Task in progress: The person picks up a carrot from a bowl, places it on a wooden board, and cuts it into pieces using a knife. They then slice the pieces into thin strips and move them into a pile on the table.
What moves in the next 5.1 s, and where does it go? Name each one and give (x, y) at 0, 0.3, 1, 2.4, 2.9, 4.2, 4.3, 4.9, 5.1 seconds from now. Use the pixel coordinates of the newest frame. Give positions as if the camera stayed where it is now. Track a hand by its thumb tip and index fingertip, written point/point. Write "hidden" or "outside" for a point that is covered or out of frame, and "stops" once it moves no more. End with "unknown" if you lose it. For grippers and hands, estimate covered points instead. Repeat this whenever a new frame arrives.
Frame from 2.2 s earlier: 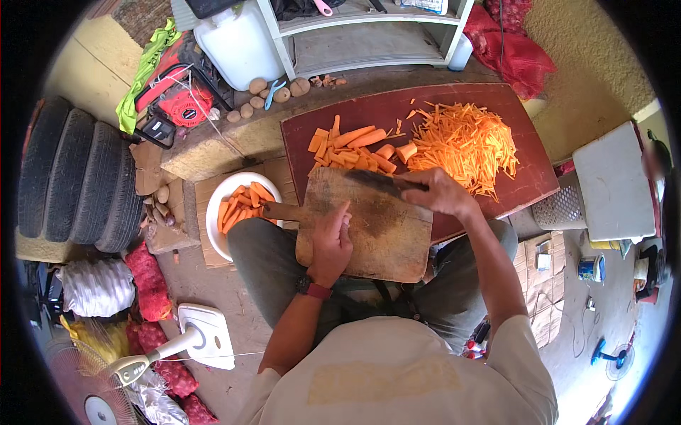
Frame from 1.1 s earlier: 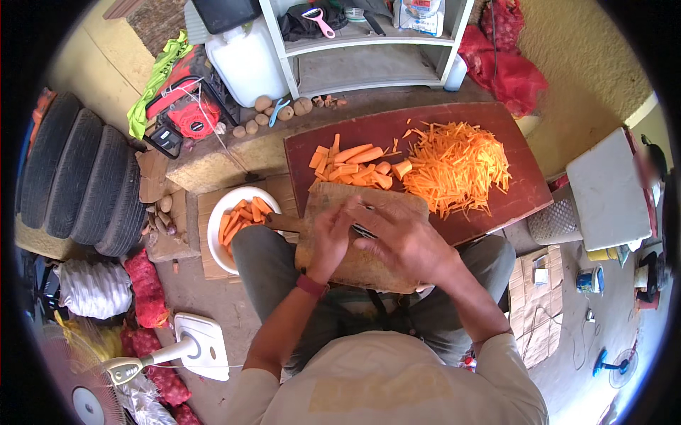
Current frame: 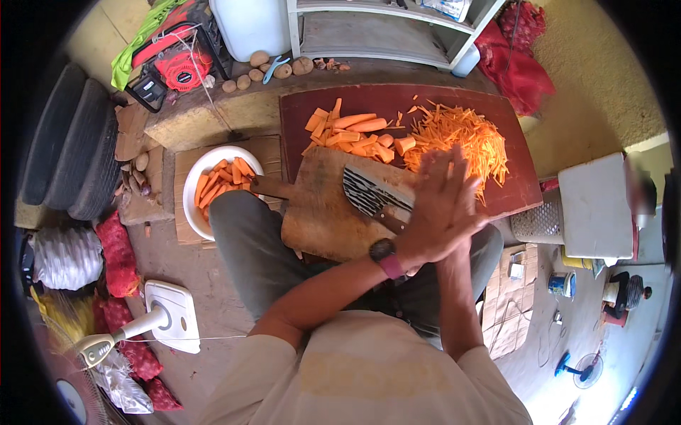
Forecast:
cleaver knife with dark striped blade: (377, 201) (377, 201) (372, 193) (382, 189) (374, 201) (365, 205) (379, 184) (420, 157) (405, 163)
peeled carrot: (354, 120) (354, 120) (354, 120) (351, 183) (355, 201) (346, 208) (344, 209) (356, 193) (356, 191)
left hand: (485, 221)/(473, 164) (420, 259)/(421, 225) (331, 135)/(334, 120) (339, 203)/(341, 186) (344, 217)/(350, 206) (345, 223)/(345, 199) (344, 220)/(343, 194) (355, 203)/(360, 177) (353, 202)/(357, 180)
right hand: (470, 193)/(440, 164) (421, 283)/(393, 285) (395, 205)/(395, 193) (396, 221)/(395, 204) (386, 231)/(393, 212) (382, 229)/(380, 202) (393, 214)/(394, 188) (428, 176)/(421, 174) (412, 187)/(405, 172)

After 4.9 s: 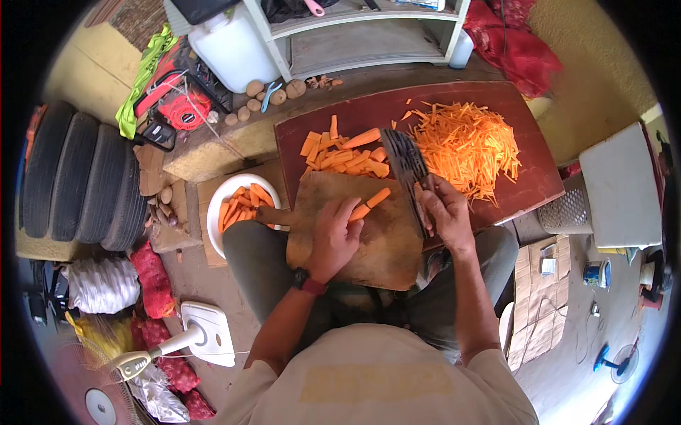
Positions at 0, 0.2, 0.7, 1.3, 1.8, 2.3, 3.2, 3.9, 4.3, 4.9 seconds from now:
cleaver knife with dark striped blade: (408, 172) (394, 180) (391, 183) (399, 183) (399, 189) (397, 188) stops
left hand: (360, 222)/(360, 196) (357, 221)/(358, 200) (368, 213)/(368, 196) (364, 202)/(359, 195) stops
right hand: (427, 189)/(420, 186) (411, 202)/(404, 186) (406, 201)/(401, 190) (414, 196)/(409, 189) (407, 205)/(405, 188) (405, 205)/(405, 183) stops

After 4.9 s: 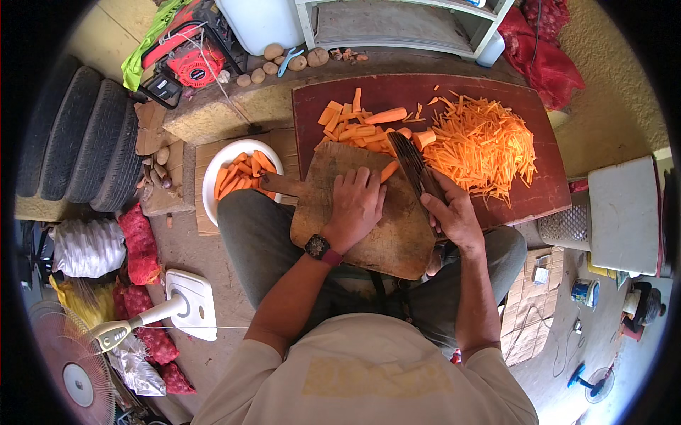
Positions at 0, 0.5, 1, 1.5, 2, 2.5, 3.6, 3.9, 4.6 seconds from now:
cleaver knife with dark striped blade: (414, 174) (414, 174) (414, 173) (413, 173) (414, 173) (413, 174) (413, 173) (418, 174) (379, 195)
peeled carrot: hidden hidden hidden hidden hidden hidden (374, 188) (371, 191) (370, 202)
left hand: (382, 187)/(377, 173) (382, 188)/(377, 173) (382, 187)/(378, 173) (383, 187)/(379, 172) (383, 187)/(378, 174) (383, 189)/(380, 176) (376, 199)/(375, 176) (374, 198)/(371, 185) (365, 210)/(371, 193)
right hand: (422, 195)/(423, 170) (421, 196)/(421, 170) (421, 197)/(422, 170) (421, 198)/(420, 169) (421, 198)/(421, 168) (421, 200)/(420, 170) (421, 198)/(422, 171) (428, 203)/(426, 175) (397, 240)/(396, 197)

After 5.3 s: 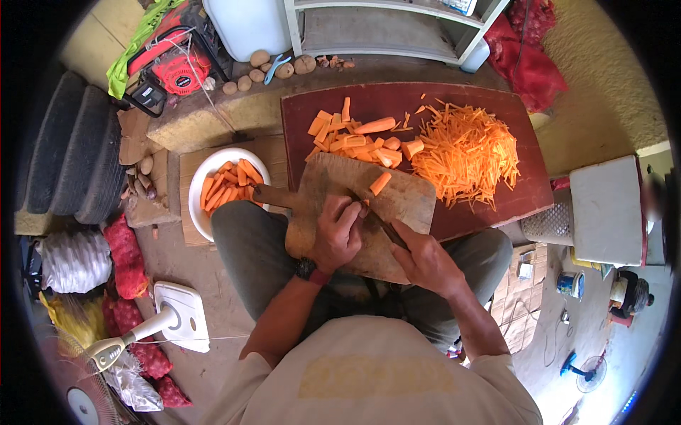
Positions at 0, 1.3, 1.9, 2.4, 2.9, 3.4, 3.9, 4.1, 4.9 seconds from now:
cleaver knife with dark striped blade: (375, 218) (374, 206) (374, 208) (373, 207) (371, 208) (377, 208) (370, 203) (372, 211) (378, 219)
left hand: (354, 218)/(362, 205) (352, 216)/(360, 200) (351, 217)/(361, 200) (351, 217)/(362, 201) (351, 218)/(364, 200) (352, 218)/(362, 200) (353, 216)/(362, 199) (352, 217)/(361, 202) (353, 203)/(358, 197)
right hand: (395, 248)/(394, 220) (389, 246)/(391, 212) (390, 246)/(389, 215) (391, 247)/(390, 210) (388, 248)/(387, 212) (390, 242)/(390, 217) (387, 243)/(388, 206) (385, 244)/(387, 210) (389, 244)/(389, 223)

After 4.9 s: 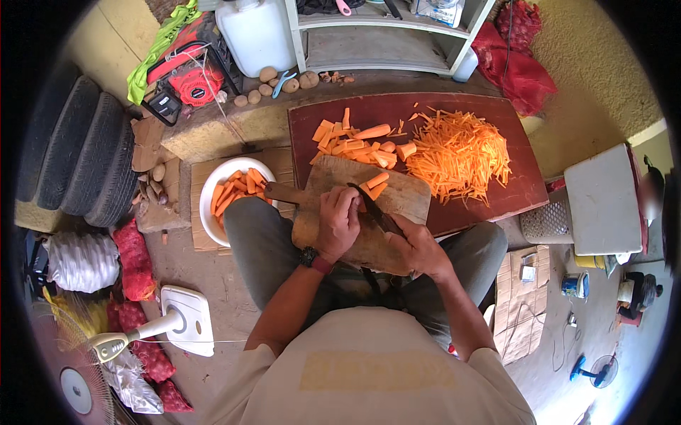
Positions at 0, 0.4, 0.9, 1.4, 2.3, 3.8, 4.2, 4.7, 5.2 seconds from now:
cleaver knife with dark striped blade: (377, 212) (376, 213) (386, 223) (377, 228) (366, 220) (372, 230) stops
peeled carrot: (360, 206) (357, 208) (361, 207) (355, 215) (350, 223) stops
left hand: (354, 200)/(358, 193) (348, 206)/(355, 194) (357, 209)/(360, 198) (355, 221)/(355, 212) (348, 229)/(349, 216) (344, 230)/(344, 218) (347, 228)/(345, 217) (348, 227)/(347, 216) (346, 228)/(351, 218)
right hand: (387, 235)/(386, 217) (386, 239)/(386, 222) (395, 251)/(395, 230) (389, 255)/(386, 234) (374, 246)/(371, 225) (387, 260)/(386, 245) (390, 263)/(386, 239) (387, 263)/(385, 244) (387, 266)/(385, 246)

